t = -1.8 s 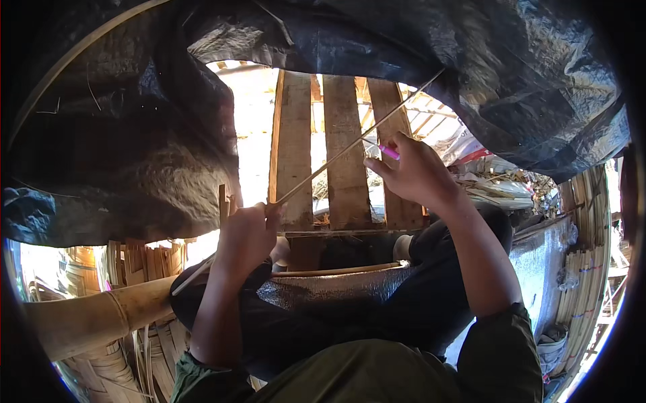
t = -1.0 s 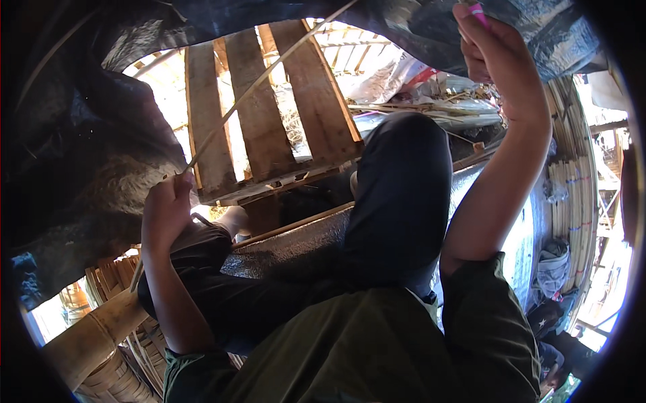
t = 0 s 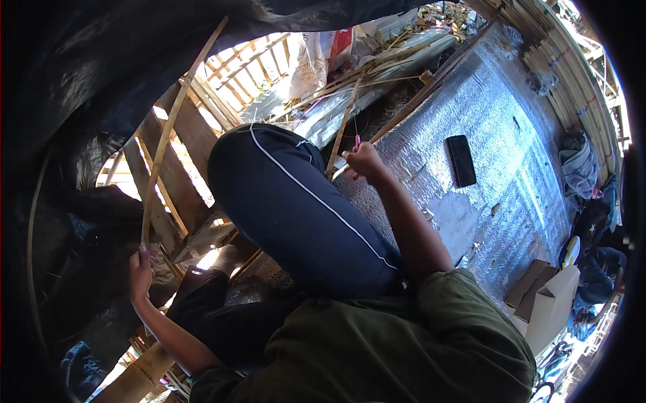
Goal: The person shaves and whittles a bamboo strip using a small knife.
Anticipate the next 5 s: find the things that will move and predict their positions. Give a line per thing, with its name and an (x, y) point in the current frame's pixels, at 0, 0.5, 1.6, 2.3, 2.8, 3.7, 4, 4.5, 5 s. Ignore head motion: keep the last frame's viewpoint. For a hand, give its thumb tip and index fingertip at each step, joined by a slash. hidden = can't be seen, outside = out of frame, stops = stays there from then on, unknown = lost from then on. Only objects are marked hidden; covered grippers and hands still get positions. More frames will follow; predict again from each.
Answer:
long pale bamboo strip: (155, 171) (158, 171) (164, 176) (165, 181) (168, 180) (167, 185) (171, 186) (173, 188) (174, 191)
small pink-handled knife: (357, 140) (339, 139) (407, 102) (415, 144) (459, 213) (449, 241) (432, 216) (425, 198) (403, 168)
brown bamboo stick: (343, 125) (350, 113) (376, 109) (383, 133) (412, 155) (373, 148) (351, 133) (342, 117) (319, 101)
left hand: (142, 245)/(153, 255) (145, 244)/(157, 253) (149, 254)/(158, 262) (157, 242)/(164, 247) (164, 237)/(167, 237) (164, 237)/(166, 231) (168, 233)/(171, 229) (171, 228)/(174, 228) (169, 226)/(178, 239)
right hand: (341, 153)/(352, 161) (329, 159)/(335, 160) (395, 131)/(402, 120) (406, 161)/(413, 152) (452, 222)/(455, 217) (445, 240)/(445, 231) (427, 218)/(428, 211) (424, 199)/(425, 199) (401, 174)/(403, 170)

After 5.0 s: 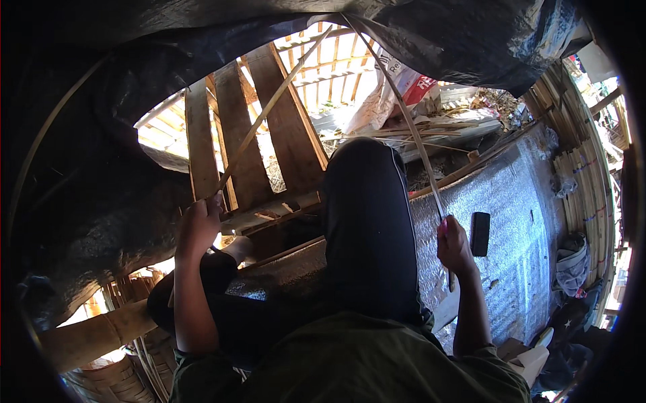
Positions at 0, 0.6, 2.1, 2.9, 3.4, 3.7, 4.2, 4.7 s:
long pale bamboo strip: (234, 163) (234, 164) (247, 171) (236, 157) (238, 160) (234, 158) (241, 156) (239, 160)
small pink-handled knife: (443, 223) (434, 233) (428, 245) (409, 189) (414, 184) (422, 176) (414, 169) hidden
brown bamboo stick: (421, 147) (412, 147) (400, 158) (388, 131) (395, 128) (402, 124) (393, 127) (376, 125)
left hand: (215, 194)/(215, 211) (216, 198)/(216, 205) (226, 201)/(227, 222) (216, 203)/(215, 210) (216, 200)/(220, 219) (214, 198)/(217, 217) (221, 192)/(220, 205) (220, 195)/(222, 207)
right hand: (439, 227)/(443, 225) (431, 236)/(433, 235) (426, 246)/(428, 232) (405, 189)/(405, 173) (414, 187)/(411, 171) (424, 182)/(421, 173) (412, 168)/(410, 170) (393, 185)/(395, 174)

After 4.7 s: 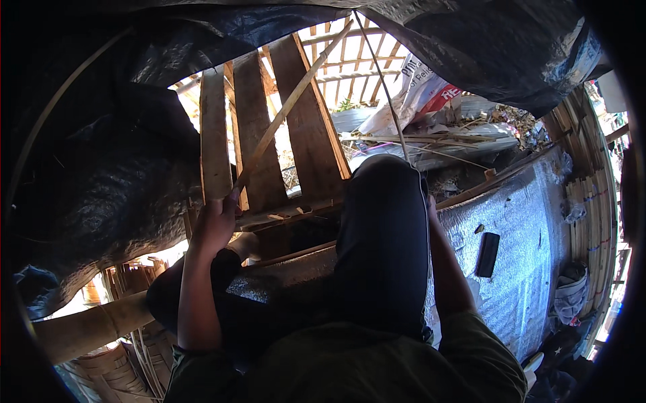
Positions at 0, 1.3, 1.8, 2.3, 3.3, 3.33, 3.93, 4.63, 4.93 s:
long pale bamboo strip: (256, 156) (266, 153) (265, 154) (268, 148) (272, 155) (271, 155) (250, 159) (239, 170) (241, 169)
brown bamboo stick: (400, 133) (403, 132) (408, 141) (413, 141) (407, 137) (408, 138) (403, 141) (369, 141) (384, 130)
left hand: (233, 191)/(233, 203) (239, 196)/(238, 209) (237, 193)/(237, 198) (235, 196)/(235, 205) (241, 193)/(242, 210) (239, 194)/(240, 213) (211, 210)/(210, 236) (207, 215)/(208, 238) (208, 217)/(209, 233)
right hand: (410, 197)/(413, 185) (413, 190)/(411, 189) (413, 177)/(412, 170) (414, 167)/(412, 168) (417, 176)/(416, 177) (416, 176)/(416, 178) (421, 178)/(419, 183) (412, 168)/(411, 168) (411, 162)/(409, 163)

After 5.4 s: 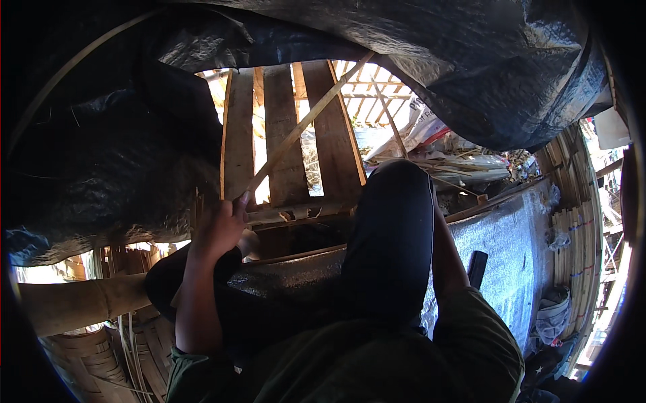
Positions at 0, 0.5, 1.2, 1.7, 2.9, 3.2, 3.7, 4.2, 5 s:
long pale bamboo strip: (273, 161) (283, 152) (284, 151) (291, 153) (289, 159) (273, 166) (248, 176) (261, 170) (268, 175)
small pink-handled knife: hidden (438, 205) (431, 167) (428, 165) (410, 146) (444, 136) (437, 102) (313, 128) (282, 172)
brown bamboo stick: (402, 149) (421, 152) (416, 143) (413, 145) (397, 141) (398, 130) stops
left hand: (245, 194)/(238, 220) (264, 182)/(260, 192) (272, 169)/(263, 191) (278, 175)/(267, 196) (267, 187)/(260, 208) (234, 206)/(226, 225) (219, 217)/(206, 235) (245, 197)/(231, 214) (252, 204)/(242, 211)
right hand: (420, 178)/(410, 177) (431, 206)/(433, 201) (429, 170)/(426, 177) (423, 165)/(418, 170) (406, 142)/(402, 151) (437, 140)/(434, 145) (432, 104)/(430, 112) (308, 142)/(319, 132) (286, 183)/(289, 172)

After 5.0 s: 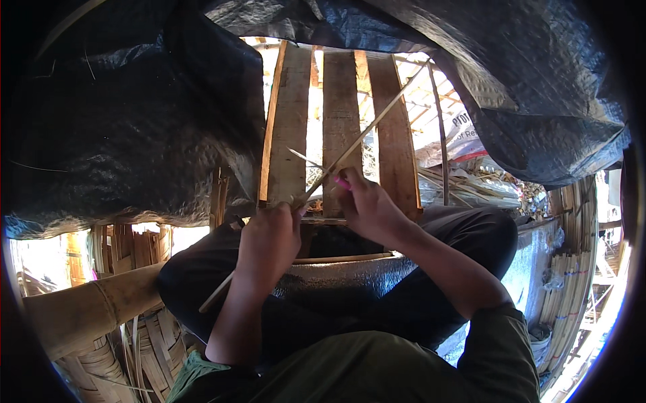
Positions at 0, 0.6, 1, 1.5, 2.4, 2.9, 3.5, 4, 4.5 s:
long pale bamboo strip: (321, 179) (324, 180) (324, 186) (327, 183) (329, 183) (332, 184) (325, 178) (324, 162) (323, 179)
small pink-handled knife: (337, 179) (339, 167) (322, 198) (344, 183) (354, 172) (354, 175) (358, 141) (347, 142) (348, 176)
left hand: (299, 210)/(283, 215) (304, 213)/(290, 220) (303, 215)/(288, 218) (305, 218)/(290, 220) (306, 220)/(290, 224) (312, 215)/(294, 219) (273, 263)/(258, 232) (305, 193)/(288, 188) (311, 198)/(288, 208)
right hand: (340, 192)/(345, 180) (333, 184)/(345, 183) (337, 194)/(346, 193) (348, 181)/(356, 181) (351, 181)/(356, 178) (340, 173)/(355, 188) (342, 155)/(352, 174) (331, 152)/(346, 169) (351, 175)/(359, 180)

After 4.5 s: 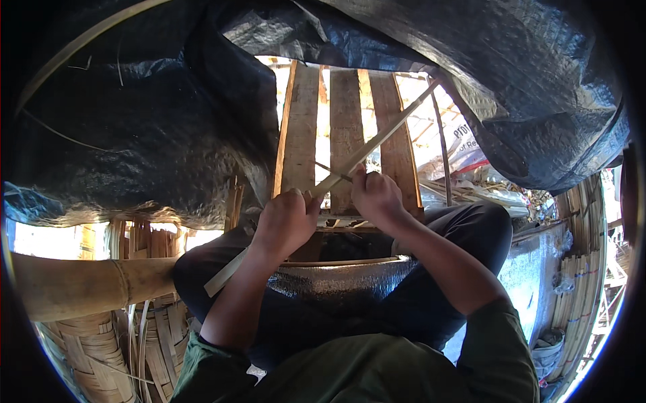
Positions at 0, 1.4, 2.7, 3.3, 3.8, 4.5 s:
long pale bamboo strip: (329, 181) (330, 189) (342, 188) (339, 188) stops
small pink-handled knife: (352, 180) (346, 184) (366, 180) (362, 180) (377, 159) (365, 178)
left hand: (318, 197)/(298, 207) (320, 204)/(301, 215) (328, 202)/(310, 214) (323, 203)/(306, 216) (325, 199)/(308, 213) (316, 207)/(296, 217)
right hand: (355, 179)/(363, 184) (362, 174)/(370, 185) (381, 173)/(386, 175) (380, 176)/(385, 173) (388, 164)/(389, 166) (373, 169)/(384, 175)

